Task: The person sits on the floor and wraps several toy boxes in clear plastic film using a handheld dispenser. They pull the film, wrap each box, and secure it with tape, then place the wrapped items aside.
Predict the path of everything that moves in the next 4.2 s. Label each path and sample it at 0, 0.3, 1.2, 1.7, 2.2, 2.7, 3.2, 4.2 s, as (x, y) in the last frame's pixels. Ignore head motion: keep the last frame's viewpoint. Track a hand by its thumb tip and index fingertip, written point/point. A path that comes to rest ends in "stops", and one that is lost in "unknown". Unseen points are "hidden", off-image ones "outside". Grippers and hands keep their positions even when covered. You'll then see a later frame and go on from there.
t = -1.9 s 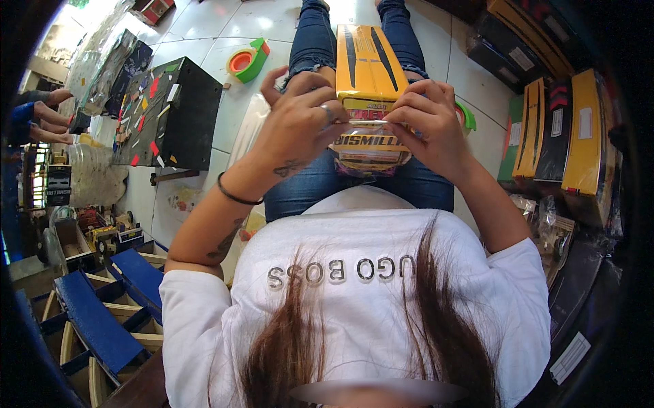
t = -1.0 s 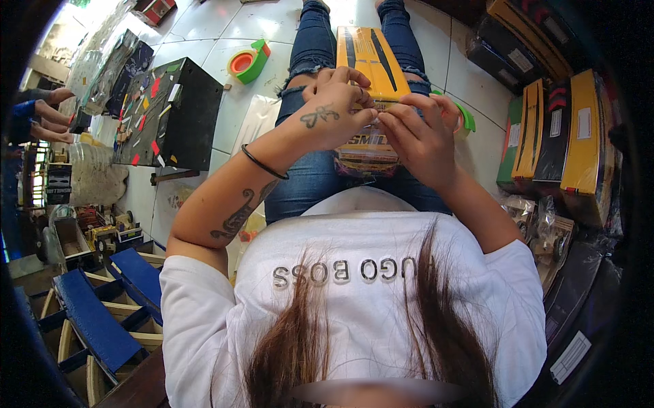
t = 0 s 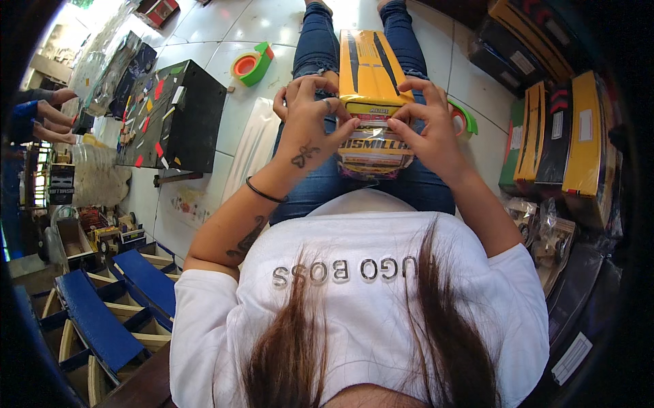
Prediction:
yellow toy bus in clear plastic wrap: (374, 101) (375, 99) (406, 42) (403, 39) (387, 42) (383, 43) (400, 52) (395, 43)
green and orange tape dispenser: (461, 121) (461, 121) (461, 121) (512, 72) outside (453, 23) (491, 128) (498, 149)
left hand: (353, 124)/(347, 109) (359, 168)/(379, 125) (444, 97)/(432, 71) (447, 96)/(438, 62) (445, 102)/(438, 68) (441, 105)/(436, 73) (435, 106)/(429, 77) (390, 86)/(429, 26)
right hand: (393, 124)/(399, 122) (393, 126)/(399, 125) (454, 108)/(460, 90) (516, 96)/(527, 86) (465, 24)/(445, 4) (481, 52)/(457, 19) (498, 166)/(498, 124) (469, 131)/(481, 118)

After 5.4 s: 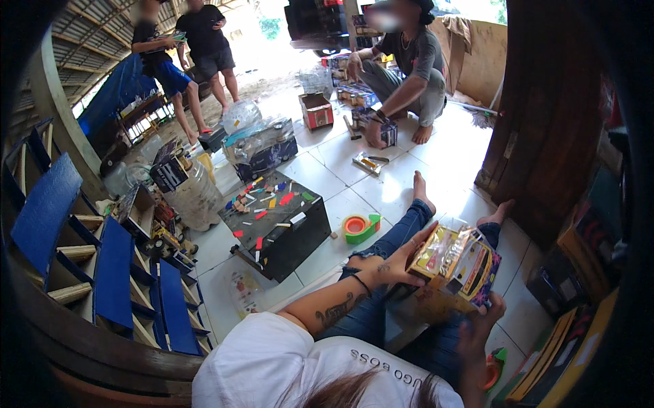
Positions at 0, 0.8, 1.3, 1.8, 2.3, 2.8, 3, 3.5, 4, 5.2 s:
yellow toy bus in clear plastic wrap: (450, 273) (448, 273) (445, 272) (446, 271) (443, 267) (465, 265) (471, 260) (450, 273) hidden hidden
left hand: (423, 288)/(434, 222) (421, 286)/(428, 222) (416, 283)/(422, 221) (420, 285)/(420, 224) (402, 300)/(412, 256) (428, 293)/(430, 229) (415, 273)/(422, 222) (395, 210)/(419, 204) unknown
right hand: (466, 323)/(471, 306) (475, 322)/(469, 302) (484, 319)/(471, 297) (486, 315)/(472, 289) (488, 312)/(491, 287) (450, 324)/(472, 293) (473, 337)/(482, 292) (436, 399)/(512, 340) unknown

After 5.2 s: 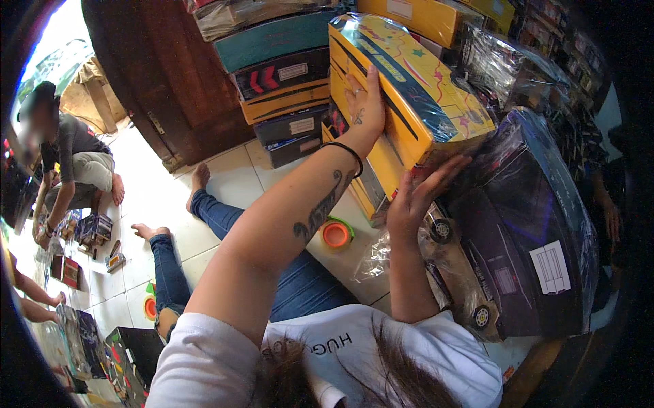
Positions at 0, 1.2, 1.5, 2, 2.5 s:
yellow toy bus in clear plastic wrap: (407, 94) (379, 79) (390, 77) (382, 67) (371, 67)
left hand: (370, 67)/(349, 78) (336, 76)/(319, 84) (362, 79)/(364, 88) (383, 114)/(358, 101) (377, 100)/(349, 91)
right hand: (402, 167)/(461, 154) (408, 139)/(457, 130) (414, 121)/(458, 98) (410, 86)/(424, 76) (405, 89)/(424, 66)

